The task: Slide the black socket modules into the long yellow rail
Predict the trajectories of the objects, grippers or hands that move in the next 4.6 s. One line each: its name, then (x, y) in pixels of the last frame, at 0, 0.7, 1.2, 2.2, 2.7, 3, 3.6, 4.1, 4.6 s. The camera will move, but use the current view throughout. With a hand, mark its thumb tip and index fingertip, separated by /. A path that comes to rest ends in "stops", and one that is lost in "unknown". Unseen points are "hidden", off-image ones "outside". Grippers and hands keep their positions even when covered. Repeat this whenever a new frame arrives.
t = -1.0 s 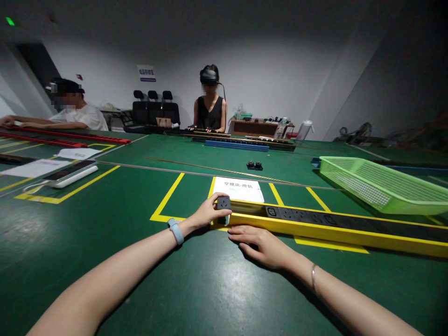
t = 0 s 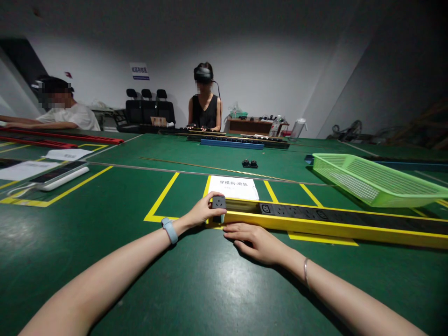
black socket module: (218, 203) (219, 204) (219, 205) (221, 203) (222, 204) (224, 204) (229, 204) stops

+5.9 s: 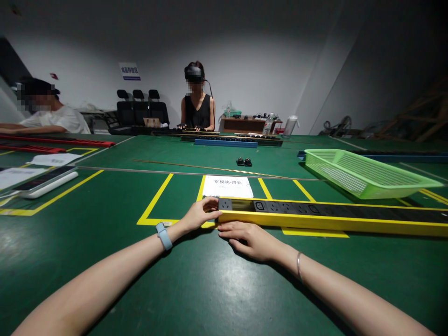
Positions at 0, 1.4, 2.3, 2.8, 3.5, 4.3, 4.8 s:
black socket module: (225, 204) (238, 205) (245, 206) stops
left hand: (222, 213)/(222, 204) (222, 213)/(234, 205) (228, 211)/(241, 206) (239, 212)/(245, 205) (238, 211)/(244, 205) (223, 217)/(227, 216) (191, 226)/(198, 223)

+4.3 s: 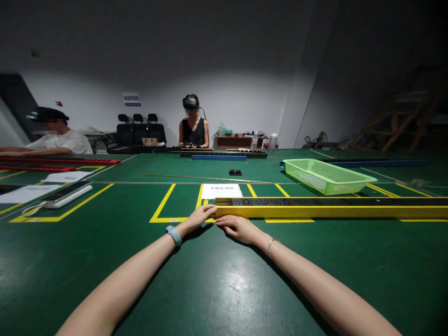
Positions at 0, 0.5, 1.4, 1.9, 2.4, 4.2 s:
smartphone with white power bank and cable: (68, 193) (68, 193) (68, 193) (68, 193) hidden (71, 210)
left hand: (219, 208)/(222, 210) (195, 216)/(200, 216) (100, 207)/(107, 209) unknown

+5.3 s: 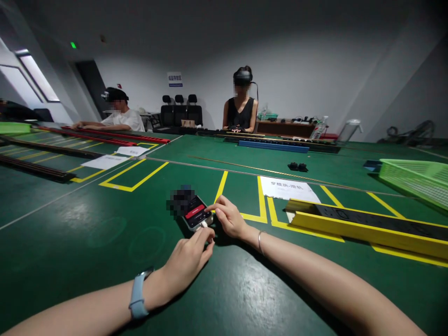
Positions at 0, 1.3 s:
right hand: (216, 210)/(206, 211) (212, 199)/(201, 201)

